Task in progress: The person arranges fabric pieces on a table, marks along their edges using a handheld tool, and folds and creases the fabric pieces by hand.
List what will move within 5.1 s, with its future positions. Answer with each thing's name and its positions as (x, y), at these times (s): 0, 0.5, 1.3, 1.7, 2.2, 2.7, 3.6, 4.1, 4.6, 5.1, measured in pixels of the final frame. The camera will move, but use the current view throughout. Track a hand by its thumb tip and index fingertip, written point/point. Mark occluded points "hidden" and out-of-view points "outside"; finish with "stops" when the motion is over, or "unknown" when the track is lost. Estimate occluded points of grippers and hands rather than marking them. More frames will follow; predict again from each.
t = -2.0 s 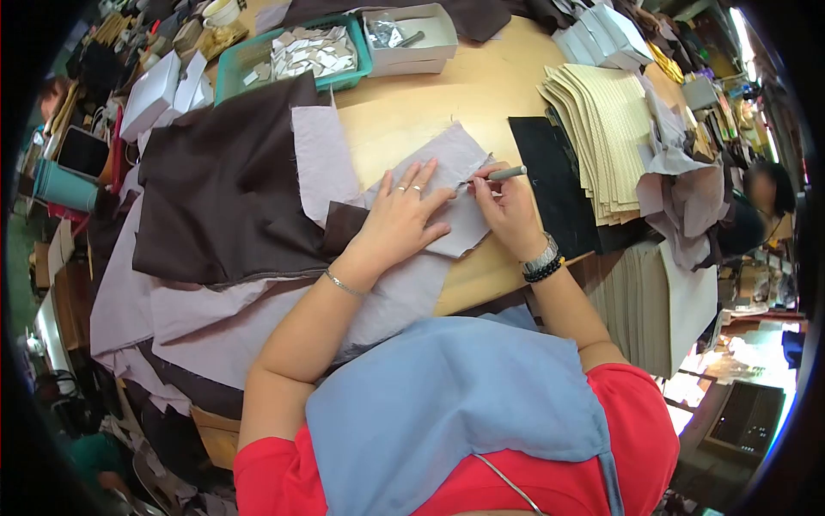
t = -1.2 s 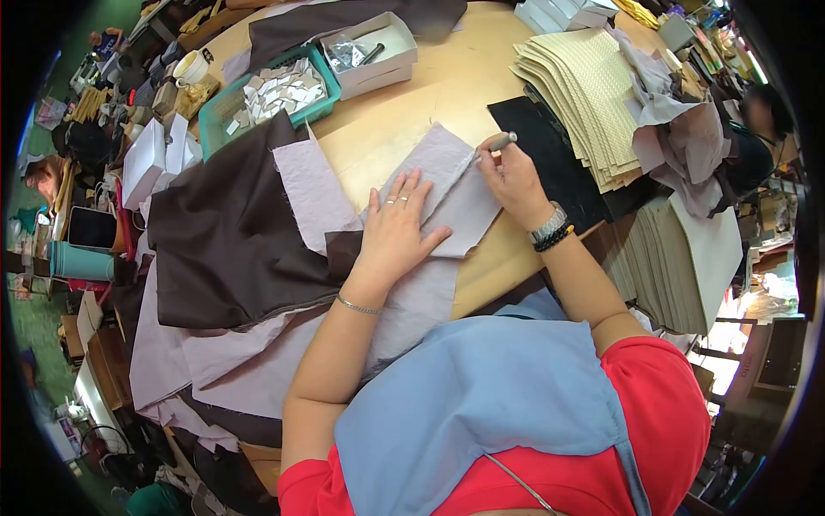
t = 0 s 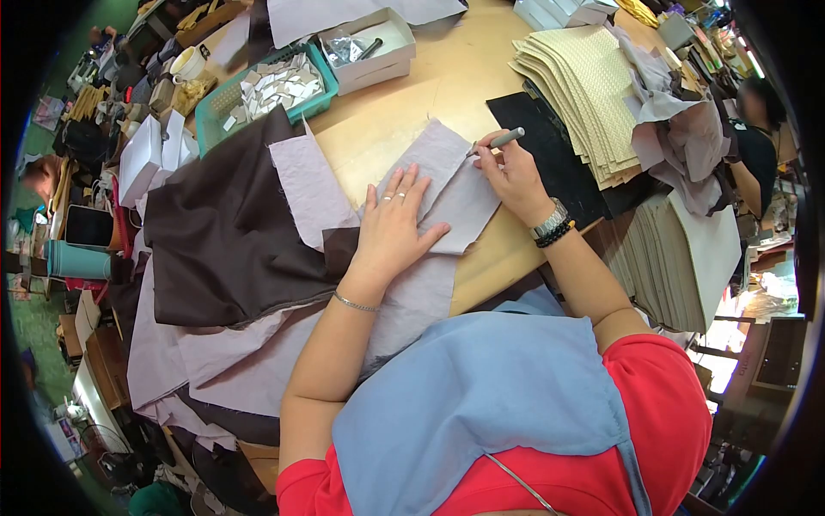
grey-handled awl tool: (499, 141) (499, 131) (506, 137) (491, 136) (516, 126) (486, 162) (476, 169) (460, 184) (450, 202) (460, 198)
lavender and dark brown sewn fabric piece: hidden (337, 250) hidden hidden (335, 251) (335, 253) (333, 254) (333, 254) (320, 271) (319, 279)
right hand: (480, 153)/(482, 145) (487, 137)/(489, 131) (487, 144)/(489, 139) (479, 145)/(481, 140) (492, 136)/(492, 130) (466, 173)/(466, 167) (455, 181)/(455, 179) (442, 197)/(444, 195) (439, 213)/(438, 213) (442, 211)/(443, 207)

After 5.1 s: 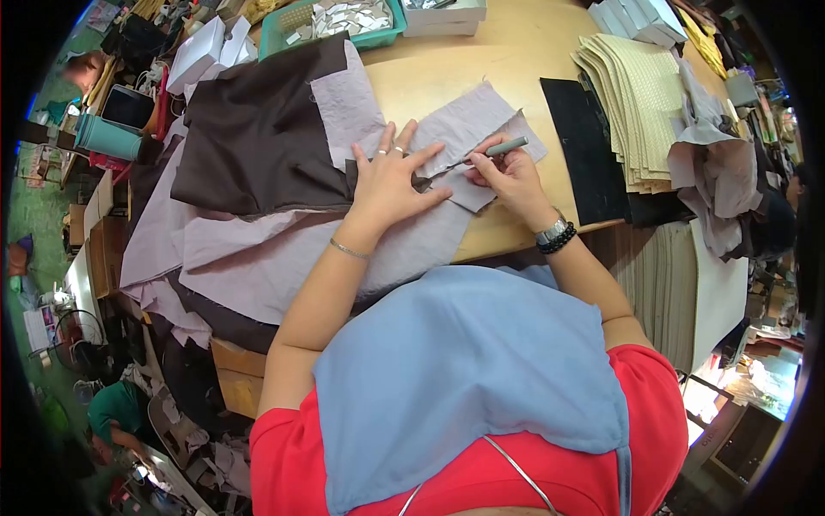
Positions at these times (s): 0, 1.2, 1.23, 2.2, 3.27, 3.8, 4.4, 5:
grey-handled awl tool: (494, 151) (480, 153) (481, 152) (499, 154) (498, 155) (494, 163) (476, 168) (485, 162)
right hand: (474, 157)/(476, 155) (465, 157)/(465, 159) (469, 156)/(468, 158) (474, 160)/(478, 157) (478, 159)/(479, 161) (470, 170)/(475, 167) (454, 176)/(458, 177) (464, 171)/(467, 172)

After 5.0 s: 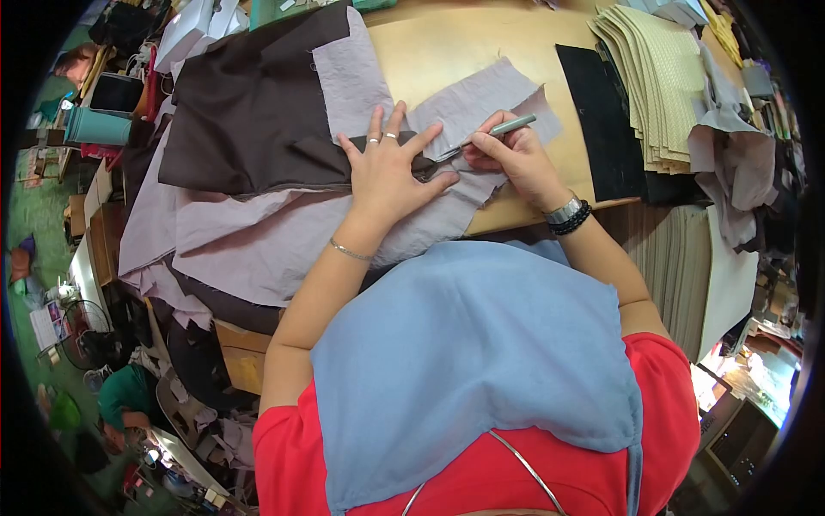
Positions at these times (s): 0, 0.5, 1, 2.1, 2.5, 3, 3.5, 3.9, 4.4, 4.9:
grey-handled awl tool: (498, 130) (492, 140) (597, 83) (595, 95) stops
lavender and dark brown sewn fabric piece: (335, 169) (334, 170) (344, 170) (346, 138) (346, 139) stops
left hand: (451, 180)/(438, 129) (450, 189)/(436, 129) (464, 177)/(452, 126) (466, 104)/(491, 87) (466, 104)/(492, 91) (459, 100)/(487, 85) (463, 102)/(491, 88) (463, 103)/(478, 86) (461, 110)/(466, 99) (462, 112)/(466, 99)
right hand: (474, 139)/(477, 140) (467, 148)/(473, 146) (582, 91)/(581, 79) (515, 113)/(507, 88) (515, 112)/(511, 93) (514, 113)/(508, 88) (512, 113)/(505, 86) (513, 113)/(509, 93) stops

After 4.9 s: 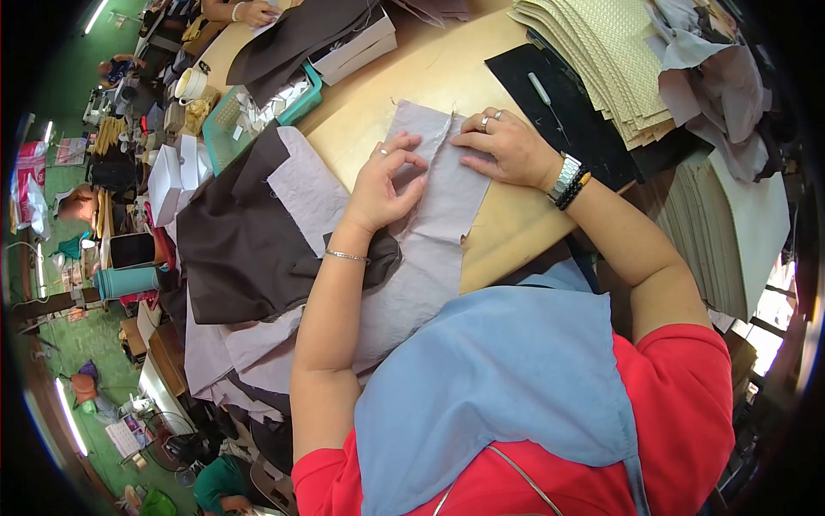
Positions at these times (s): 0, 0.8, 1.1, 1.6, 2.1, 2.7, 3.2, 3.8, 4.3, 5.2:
lavender and dark brown sewn fabric piece: (322, 255) (322, 257) (322, 257) (323, 258) (322, 258) (323, 257) (324, 257) (331, 257) (333, 255) (336, 265)
left hand: (420, 183)/(419, 168) (418, 181)/(418, 163) (414, 177)/(419, 160) (426, 180)/(419, 163) (426, 179)/(418, 164) (426, 180)/(419, 162) (423, 176)/(420, 160) (421, 174)/(429, 156) (419, 174)/(436, 146) (421, 234)/(415, 209)
right hand: (468, 161)/(456, 143) (457, 186)/(440, 169) (452, 192)/(433, 176) (451, 192)/(442, 176) (450, 192)/(437, 175) (450, 192)/(441, 176) (450, 192)/(433, 169) (449, 172)/(444, 140) (455, 160)/(447, 128) (454, 167)/(441, 144)

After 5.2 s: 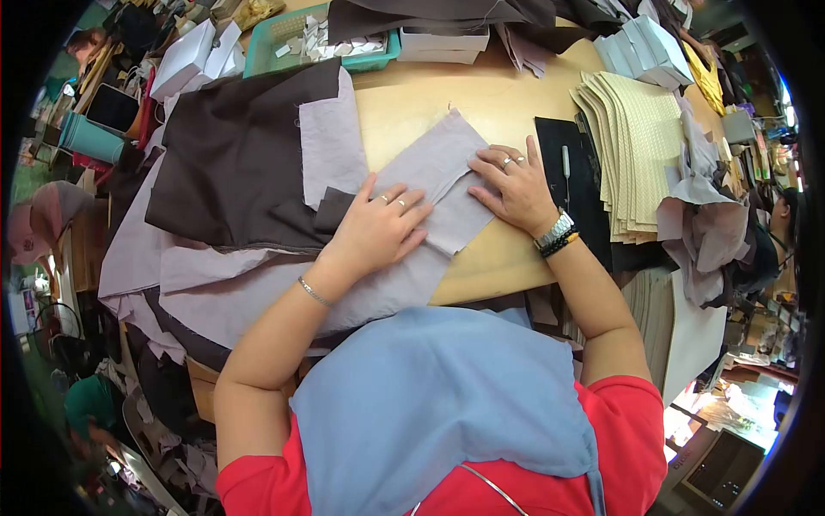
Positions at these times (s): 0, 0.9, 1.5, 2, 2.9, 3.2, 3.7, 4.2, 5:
lavender and dark brown sewn fabric piece: (322, 224) (324, 231) (320, 234) (314, 237) (308, 238) (300, 238) stops
left hand: (420, 232)/(426, 207) (421, 232)/(415, 200) (412, 237)/(404, 209) (403, 247)/(393, 221) (400, 259)/(386, 227) (396, 255)/(378, 226) (380, 262)/(375, 261) (379, 259)/(378, 256) (380, 258)/(389, 240)
right hand: (474, 188)/(474, 164) (455, 209)/(439, 201) (453, 211)/(433, 200) (453, 220)/(427, 205) (427, 237)/(409, 227) (414, 236)/(407, 231) (416, 238)/(406, 237) (432, 245)/(399, 240) (427, 247)/(402, 232)

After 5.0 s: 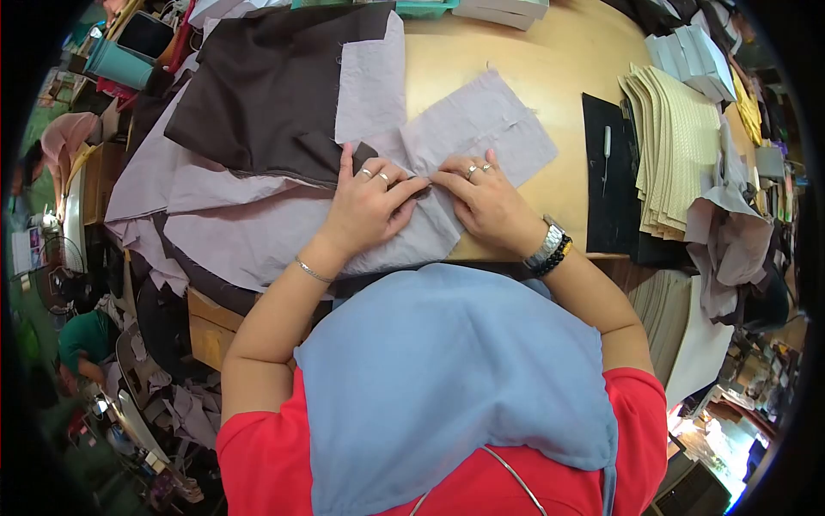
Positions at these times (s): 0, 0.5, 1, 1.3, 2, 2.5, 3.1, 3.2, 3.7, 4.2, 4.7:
lavender and dark brown sewn fabric piece: (327, 169) (339, 170) (340, 171) (338, 171) (338, 169) (338, 167) (333, 165) (325, 166) (331, 165) (412, 57) (338, 133)
left hand: (408, 202)/(421, 183) (413, 203)/(421, 189) (413, 203)/(421, 189) (414, 200)/(424, 187) (415, 200)/(424, 187) (414, 200)/(425, 189) (411, 201)/(425, 178) (413, 199)/(420, 158) (429, 169)/(417, 146) (81, 61)/(116, 36) (208, 148)/(182, 132)
right hand: (460, 197)/(437, 177) (460, 195)/(451, 168) (488, 168)/(492, 129) (510, 139)/(523, 104) (486, 176)/(489, 138) (453, 211)/(443, 172) (523, 123)/(543, 87) (529, 117)/(552, 85) (569, 183)/(581, 147) (519, 182)/(503, 149) (548, 8)/outside

